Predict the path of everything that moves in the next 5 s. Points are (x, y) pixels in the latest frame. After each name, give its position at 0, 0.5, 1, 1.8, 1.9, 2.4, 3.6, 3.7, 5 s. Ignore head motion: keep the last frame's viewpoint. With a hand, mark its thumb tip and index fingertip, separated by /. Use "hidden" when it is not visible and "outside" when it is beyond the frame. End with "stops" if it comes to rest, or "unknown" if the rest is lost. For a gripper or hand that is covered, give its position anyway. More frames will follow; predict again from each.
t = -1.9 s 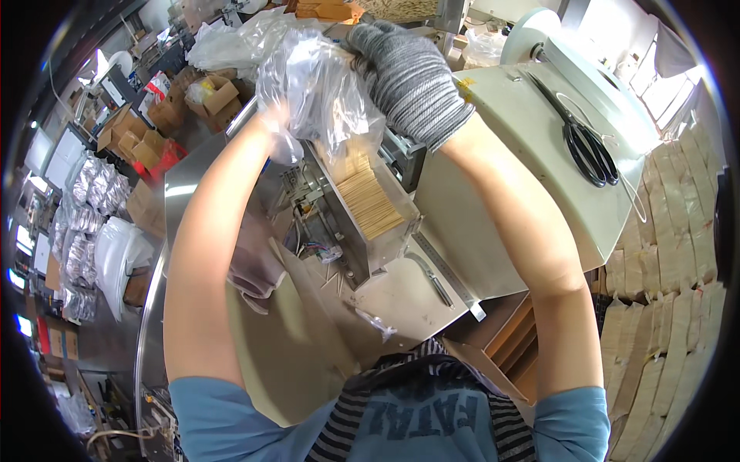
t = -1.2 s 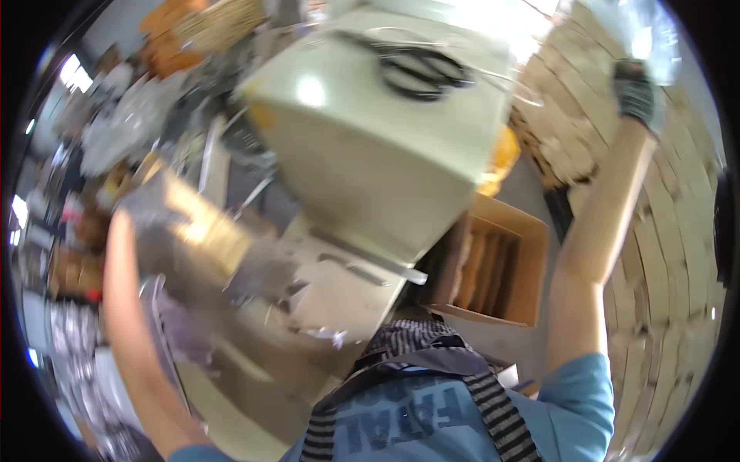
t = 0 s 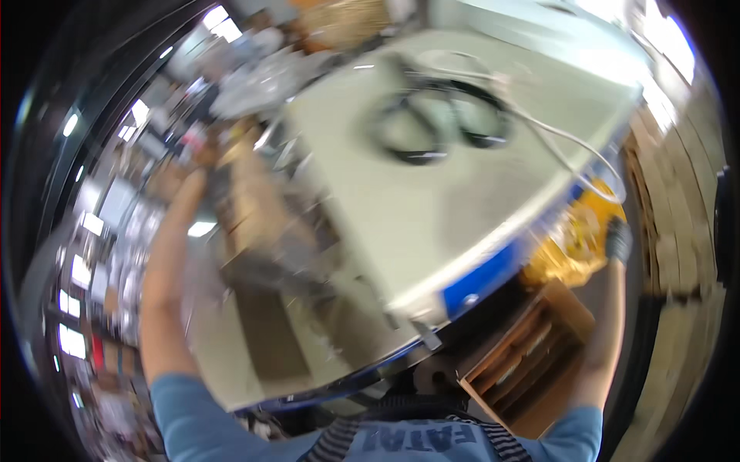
black scissors: (430, 106) (430, 106) (430, 106) (430, 106) (430, 106) (430, 106) (430, 106) (430, 106) (275, 231)
left hand: (267, 192)/(267, 162) (249, 216)/(245, 163) (255, 223)/(258, 176) (269, 222)/(254, 164) (269, 226)/(251, 168) (266, 223)/(258, 180) (251, 205)/(250, 203) (251, 205)/(250, 203) (257, 204)/(255, 203)
right hand: (623, 218)/(618, 216) (221, 117)/(227, 100) (247, 179)/(250, 164) (246, 180)/(249, 172) (240, 184)/(242, 175) (262, 195)/(262, 181) (258, 205)/(262, 199) (258, 205)/(263, 198) (254, 263)/(255, 200)

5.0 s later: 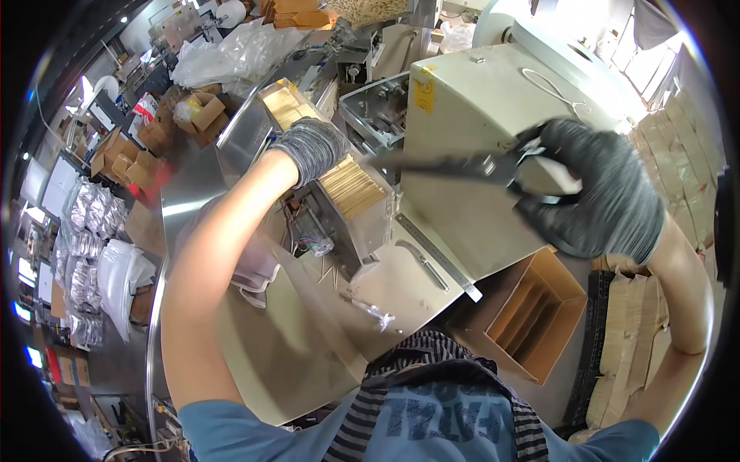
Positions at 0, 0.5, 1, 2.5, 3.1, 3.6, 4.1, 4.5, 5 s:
black scissors: (499, 171) (426, 180) (418, 182) (411, 182) (405, 181) (552, 107) stops
left hand: (333, 154)/(326, 153) (330, 157)/(327, 155) (336, 159)/(332, 155) (331, 159)/(333, 157) (335, 159)/(334, 157) (332, 156)/(337, 156) (331, 156)/(338, 155) (334, 163)/(336, 160) (311, 93)/(312, 98)
right hand: (543, 189)/(538, 142) (441, 198)/(470, 189) (440, 205)/(467, 191) (439, 207)/(445, 194) (438, 203)/(448, 192) (537, 127)/(562, 131) (400, 38)/(388, 15) (303, 56)/(288, 72) (324, 60)/(310, 78)

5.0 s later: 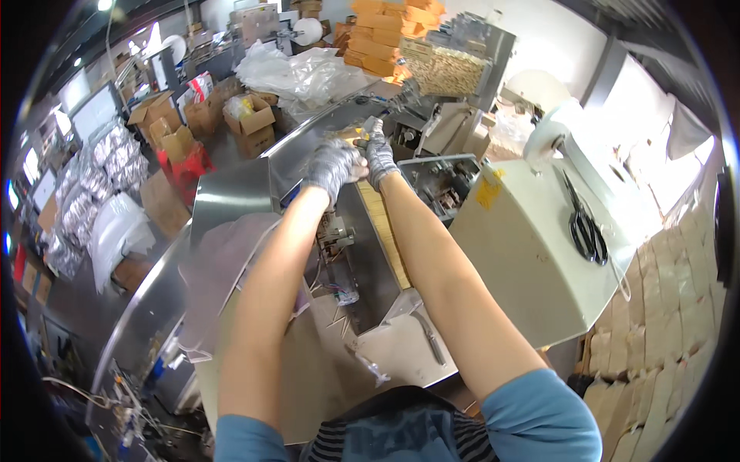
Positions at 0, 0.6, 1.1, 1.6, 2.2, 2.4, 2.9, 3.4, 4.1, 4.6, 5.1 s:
thin tan rubber band: hidden (333, 120) (325, 94) (317, 83) (319, 81) (317, 80) (305, 78) (254, 113) (310, 169) (334, 194) (335, 196)
left hand: (366, 148)/(364, 153) (330, 92)/(336, 97) (320, 43)/(321, 48) (285, 27)/(284, 29) outside outside outside/(294, 6) (248, 43)/(239, 58) (335, 165)/(340, 155) (350, 174)/(349, 171) (349, 194)/(346, 190)
right hand: (384, 118)/(362, 129) (328, 148)/(328, 149) (315, 146)/(331, 153) (312, 148)/(324, 150) (311, 148)/(325, 150) (307, 149)/(323, 148) (334, 126)/(328, 136) (361, 109)/(339, 121) (364, 117)/(338, 130) (368, 117)/(342, 129) (382, 110)/(348, 122)

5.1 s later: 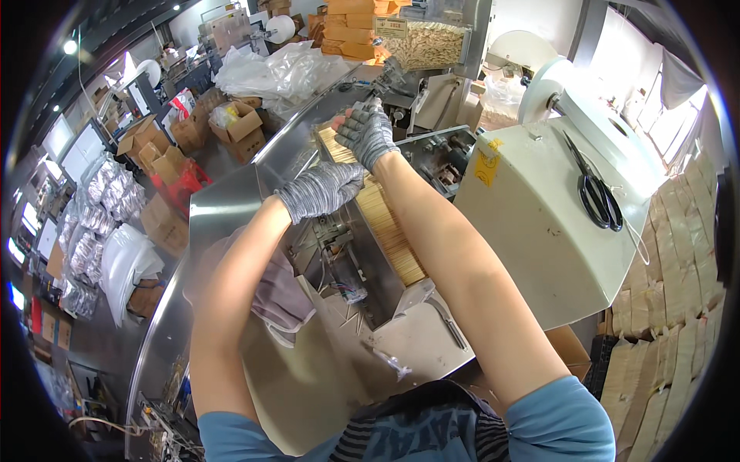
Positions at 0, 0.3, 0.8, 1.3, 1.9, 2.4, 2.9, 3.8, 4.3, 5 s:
thin tan rubber band: (341, 191) (342, 193) (342, 196) (298, 211) hidden hidden hidden hidden hidden hidden
small crumpled wrapper scrap: (394, 363) (394, 363) (394, 363) (393, 361) (461, 390) (467, 382) (558, 351) hidden hidden hidden
left hand: (355, 186)/(352, 183) (352, 177)/(349, 172) (338, 161)/(333, 158) (302, 198)/(305, 197) (474, 370)/(476, 358) (330, 151)/(319, 143) (307, 132)/(305, 131) (401, 337)/(396, 305) (541, 361)/(546, 350) (556, 415)/(546, 412)
right hand: (378, 98)/(347, 114) (386, 98)/(353, 113) (439, 61)/(411, 57) (396, 372)/(394, 344) (455, 380)/(451, 370) (467, 369)/(458, 367) (564, 337)/(561, 334) (598, 333)/(602, 333) (555, 413)/(559, 406) (527, 382)/(526, 390)

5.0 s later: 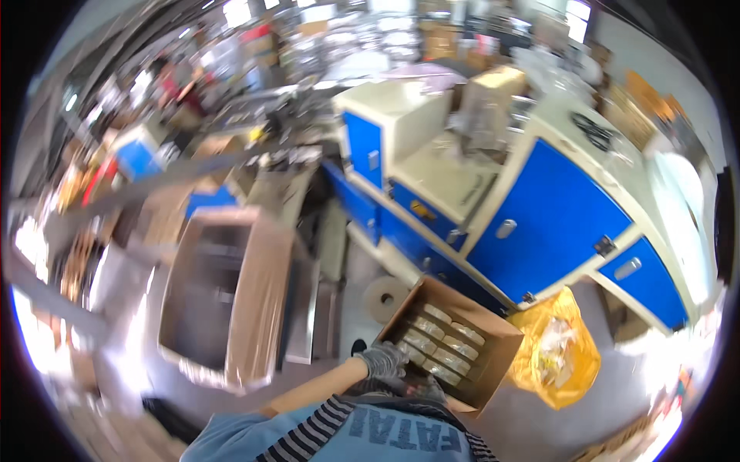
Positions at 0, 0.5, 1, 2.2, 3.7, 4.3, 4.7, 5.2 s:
left hand: (402, 372)/(405, 361) (290, 450)/(284, 441) outside/(219, 461) (178, 220)/(183, 218) (185, 217)/(199, 214) (203, 181)/(212, 181) (213, 182)/(226, 173) (192, 177)/(198, 172)
right hand: (426, 379)/(415, 381) (300, 422)/(296, 417) (179, 431)/(181, 429) (175, 295)/(178, 294) (190, 247)/(201, 247) (205, 182)/(205, 192) (208, 190)/(214, 196) (206, 179)/(210, 184)

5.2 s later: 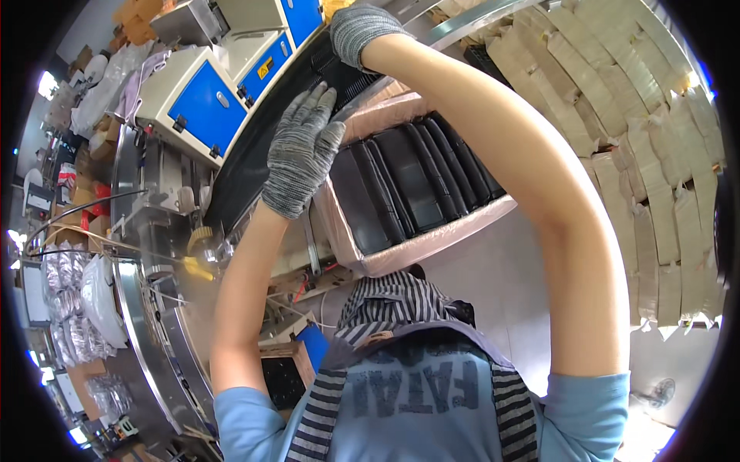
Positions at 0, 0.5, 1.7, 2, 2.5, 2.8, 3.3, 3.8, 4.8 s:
stack of black plastic cutlery: hidden hidden (373, 216) (375, 211) (388, 293) (393, 45) (375, 50) (361, 64) (332, 61)
left hand: (340, 125)/(331, 96) (325, 108)/(313, 88) (369, 204)/(364, 163) (378, 190)/(371, 163) (437, 191)/(426, 140) outside (364, 5)/(347, 3) (350, 119)/(346, 85) (383, 226)/(380, 195)
right hand: (343, 43)/(347, 37) (391, 170)/(388, 162) (376, 221)/(375, 200) (378, 220)/(377, 199) (445, 163)/(441, 148) outside (404, 11)/(406, 11) (397, 8)/(405, 3) (389, 245)/(390, 242)

